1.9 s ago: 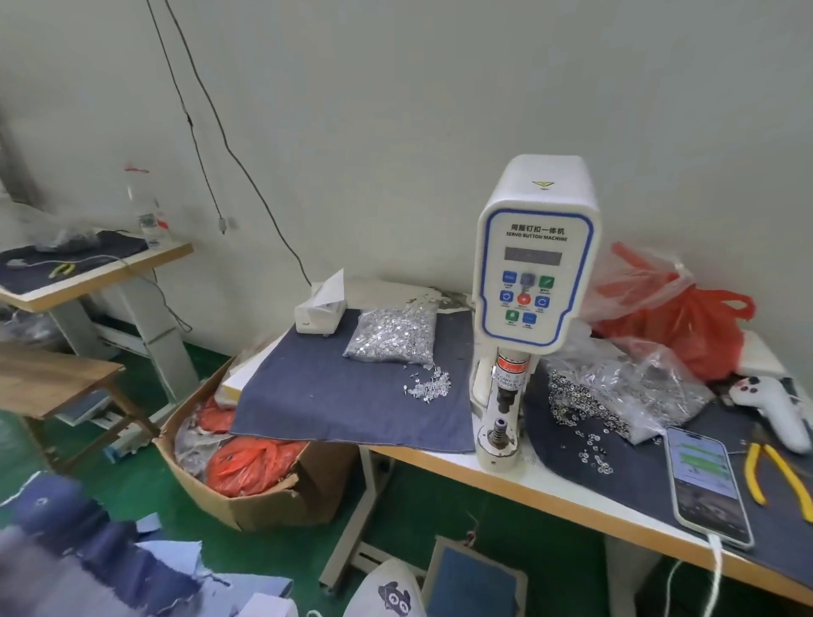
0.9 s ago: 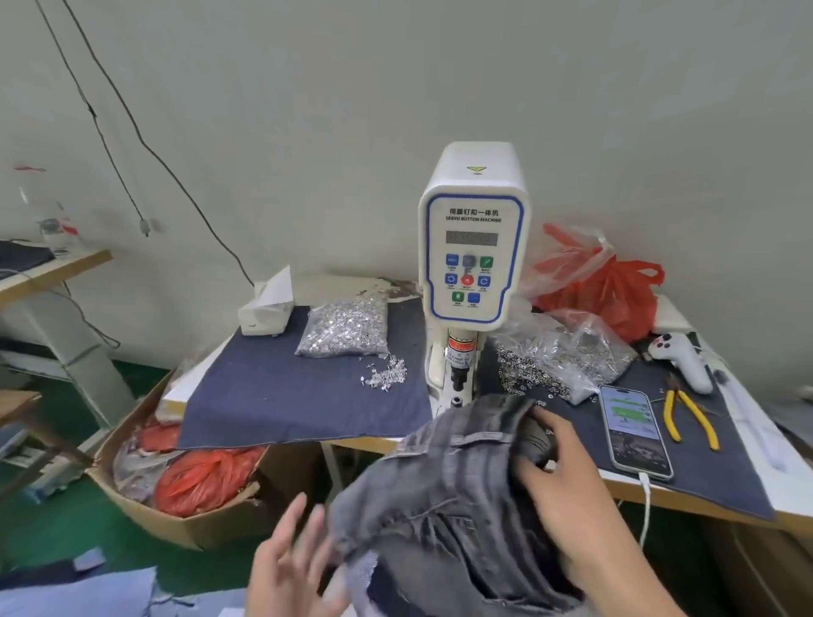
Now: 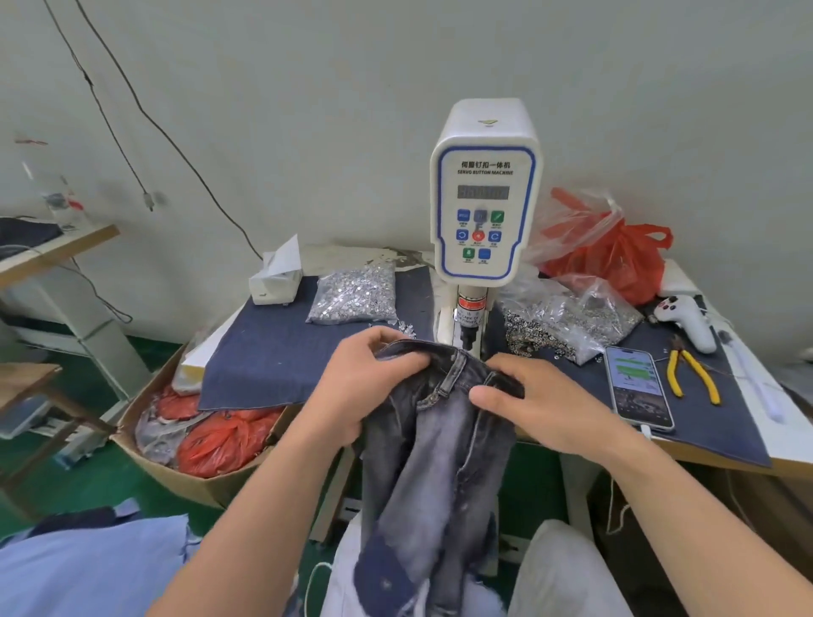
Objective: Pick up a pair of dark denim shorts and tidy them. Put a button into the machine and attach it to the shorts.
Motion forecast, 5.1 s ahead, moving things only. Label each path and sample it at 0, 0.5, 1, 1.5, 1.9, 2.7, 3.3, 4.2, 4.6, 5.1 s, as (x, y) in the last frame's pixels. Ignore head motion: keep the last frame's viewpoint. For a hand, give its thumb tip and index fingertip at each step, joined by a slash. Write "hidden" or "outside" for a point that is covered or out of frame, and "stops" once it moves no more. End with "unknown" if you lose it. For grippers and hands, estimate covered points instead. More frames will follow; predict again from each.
dark denim shorts: (432, 471) (451, 481) (523, 497) (479, 483) (505, 489) (391, 461) (435, 451) (415, 438) (413, 444) (414, 445)
left hand: (432, 358)/(418, 346) (373, 350)/(387, 356) (470, 411)/(451, 412) (398, 388)/(393, 391) (457, 432)/(459, 430) (345, 395)/(345, 390) (401, 381)/(403, 376) (423, 366)/(417, 372) stops
right hand: (466, 391)/(468, 390) (497, 373)/(486, 384) (458, 391)/(449, 395) (502, 379)/(497, 390) (470, 380)/(480, 389) (444, 430)/(448, 409) (469, 409)/(467, 404) (537, 333)/(542, 341) (524, 336)/(522, 332) (542, 345)/(535, 348)

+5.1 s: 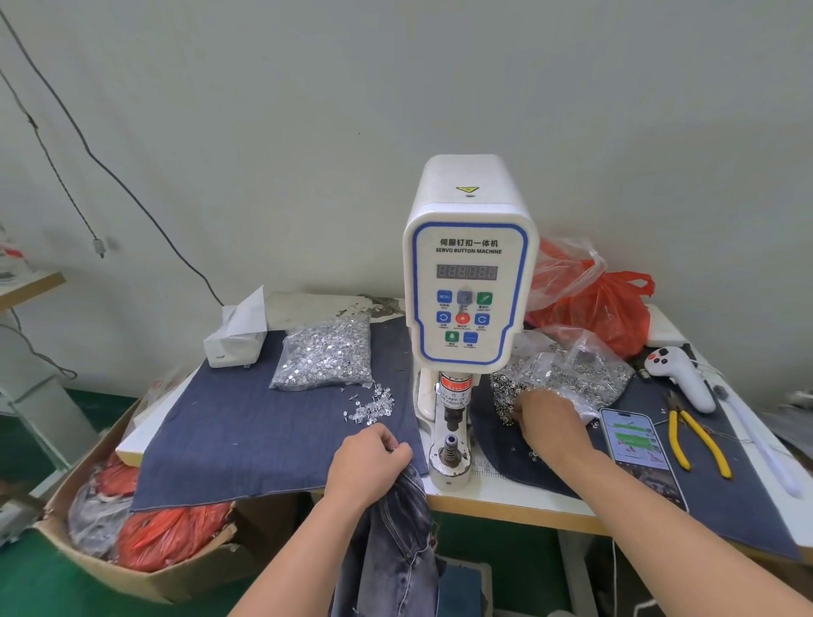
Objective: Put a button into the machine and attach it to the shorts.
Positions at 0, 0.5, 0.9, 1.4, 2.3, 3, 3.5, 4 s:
dark denim shorts: (394, 547) (394, 550) (396, 555) (392, 557) (391, 565) (441, 571) (524, 563) (526, 559)
small metal button cap: hidden hidden (463, 441) (452, 436) (452, 428) hidden hidden hidden
left hand: (403, 443)/(395, 451) (404, 441)/(394, 450) (404, 442)/(394, 450) (404, 442)/(394, 451) (403, 443)/(394, 450) (429, 438)/(430, 470) (349, 418)/(350, 411) (347, 410)/(344, 411)
right hand: (533, 411)/(525, 414) (514, 400)/(512, 397) (469, 442)/(467, 436) (447, 439)/(445, 443) (440, 425)/(438, 429) (425, 498)/(444, 506) (473, 462)/(516, 477) (477, 456)/(520, 470)

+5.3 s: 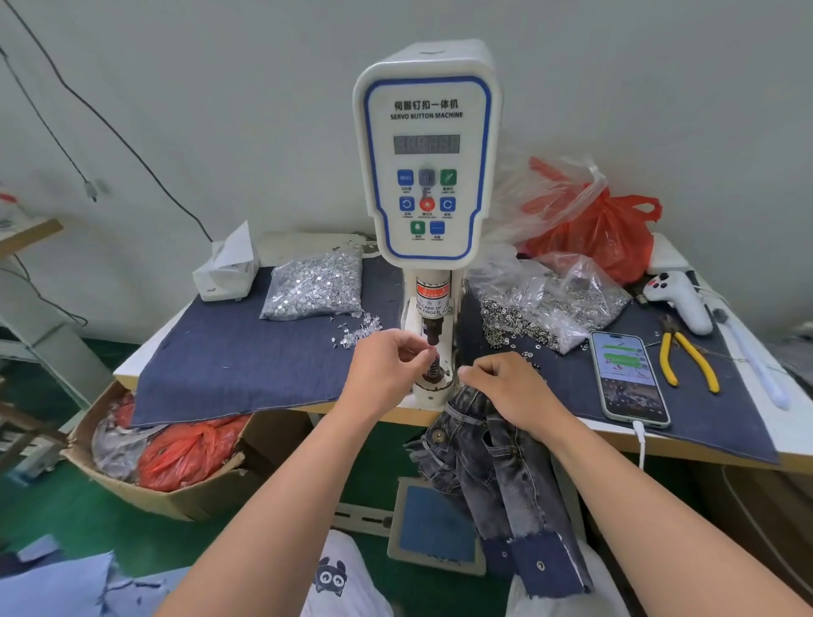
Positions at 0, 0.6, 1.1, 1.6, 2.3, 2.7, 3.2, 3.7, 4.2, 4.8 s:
dark denim shorts: (498, 483) (498, 484) (498, 482) (499, 482) (500, 483) (509, 490) (468, 492) (461, 493) (435, 486) (446, 487)
left hand: (432, 347)/(432, 349) (424, 346)/(427, 344) (426, 350)/(427, 345) (424, 353)/(428, 347) (418, 345)/(422, 345) (464, 414)/(458, 394) (449, 374)/(434, 407) (440, 379)/(429, 408) (429, 379)/(431, 396) (400, 367)/(391, 399)
right hand: (457, 367)/(499, 383) (459, 369)/(501, 383) (458, 368)/(501, 383) (458, 368)/(501, 383) (459, 368)/(500, 384) (450, 379)/(498, 397) (569, 368)/(668, 366) (590, 372)/(671, 377) (451, 385)/(484, 402) (454, 409)/(489, 418)

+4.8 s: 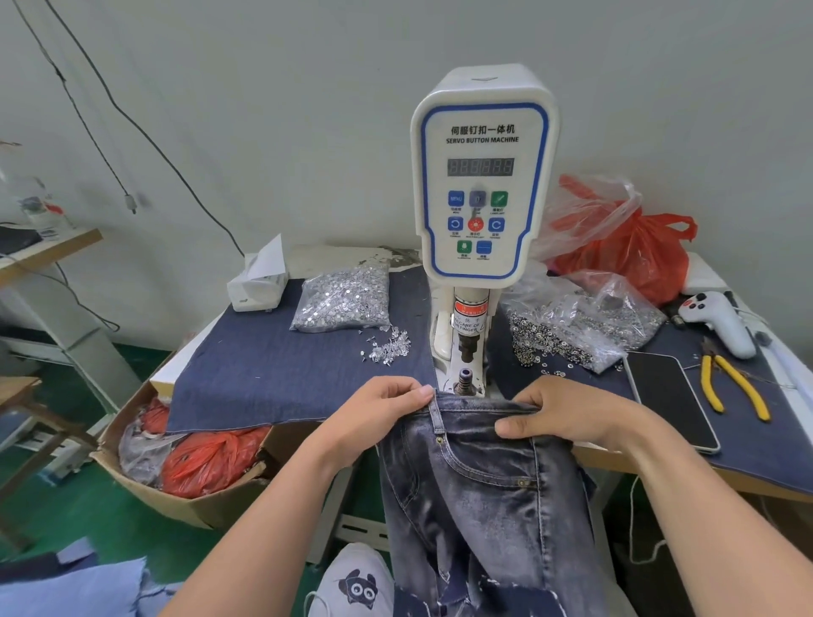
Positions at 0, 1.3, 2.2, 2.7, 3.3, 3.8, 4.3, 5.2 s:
dark denim shorts: (483, 509) (451, 502) (516, 509) (475, 509) (472, 507) (470, 471) (470, 467) (468, 463)
left hand: (436, 384)/(426, 415) (426, 402)/(434, 365) (451, 417)/(460, 423) (455, 391)/(453, 414) (437, 395)/(436, 420) (436, 362)/(434, 383) stops
right hand: (491, 428)/(525, 438) (500, 452)/(526, 436) (482, 421)/(480, 424) (481, 422)/(507, 443) (487, 405)/(490, 432) (489, 365)/(480, 375) (488, 366)/(483, 384) (490, 368)/(484, 387)

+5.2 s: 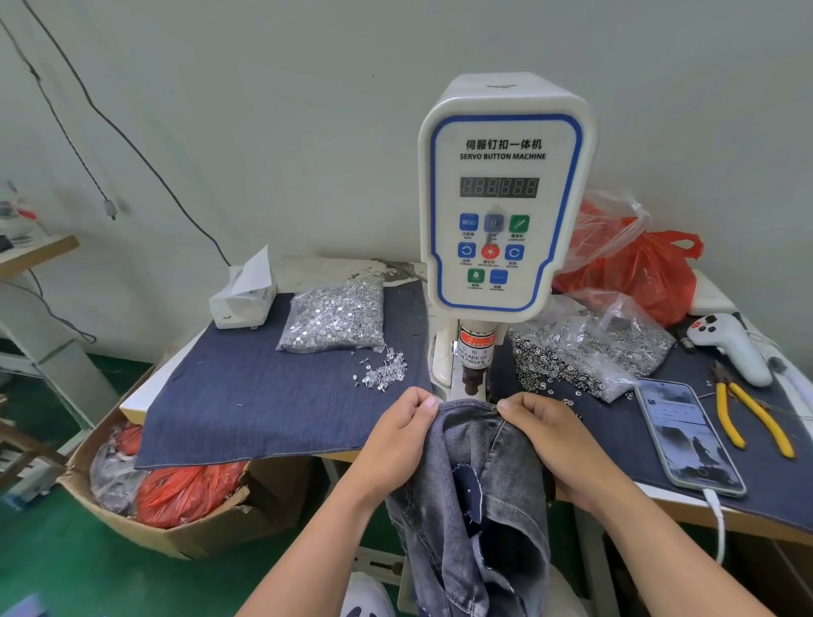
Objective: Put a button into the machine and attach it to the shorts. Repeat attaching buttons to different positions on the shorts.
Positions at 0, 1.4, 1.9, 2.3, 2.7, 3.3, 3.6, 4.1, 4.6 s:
dark denim shorts: (473, 509) (474, 511) (482, 545) (484, 550) (467, 549) (465, 545) stops
smartphone with white cable: (687, 435) (687, 435) (687, 435) (687, 435) (681, 424) (679, 418) (757, 435) (771, 446) (771, 446)
left hand: (432, 394)/(439, 418) (432, 395)/(438, 420) (467, 428)/(468, 449) (464, 435)/(447, 458) (461, 432)/(443, 453) (459, 433)/(441, 456) (459, 434)/(440, 457) (455, 426)/(453, 459) (448, 422)/(448, 455)
right hand: (495, 400)/(490, 421) (496, 399)/(489, 418) (470, 451)/(471, 451) (516, 411)/(514, 413) (648, 438)/(753, 426) (639, 433)/(741, 423) (729, 477)/(792, 498) (549, 378)/(555, 369) (559, 371)/(548, 379)

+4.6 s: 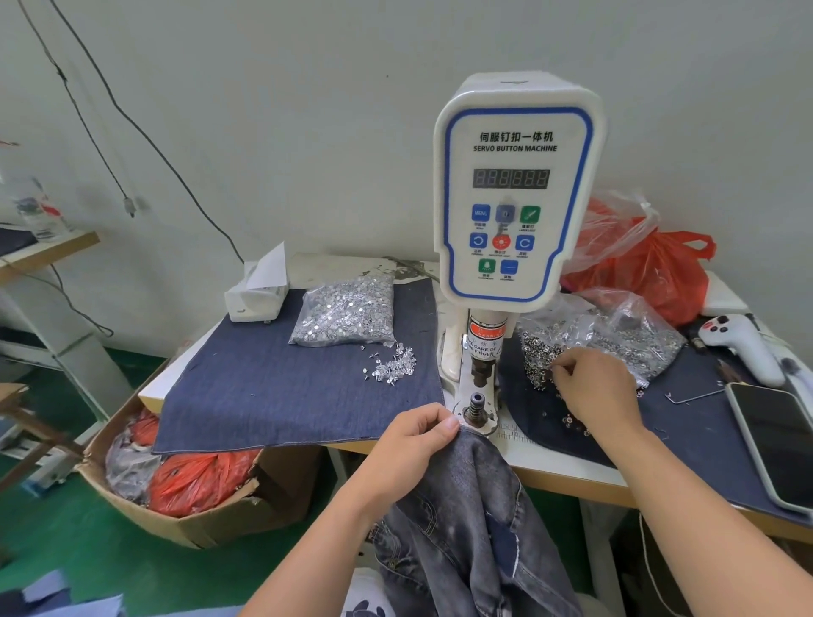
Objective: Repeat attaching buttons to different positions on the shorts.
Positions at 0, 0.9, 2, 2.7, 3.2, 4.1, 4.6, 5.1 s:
dark denim shorts: (467, 534) (469, 537) (528, 554) (534, 566) (537, 572) (541, 573) (540, 572) (550, 567)
small silver rivet: hidden hidden hidden (385, 374) (453, 380) (481, 390) (481, 392) (480, 398)
left hand: (457, 414)/(457, 445) (459, 417)/(458, 444) (396, 376)/(389, 374) (397, 361)/(399, 354) (441, 382)/(448, 378) (472, 392)/(478, 386) (473, 394)/(478, 390) (487, 474)/(490, 454)
right hand: (568, 368)/(557, 376) (477, 388)/(475, 396) (496, 463)/(514, 474) (497, 463)/(516, 474) (497, 462)/(517, 473) (497, 463)/(515, 475) (496, 464)/(513, 473) (507, 458)/(505, 468)

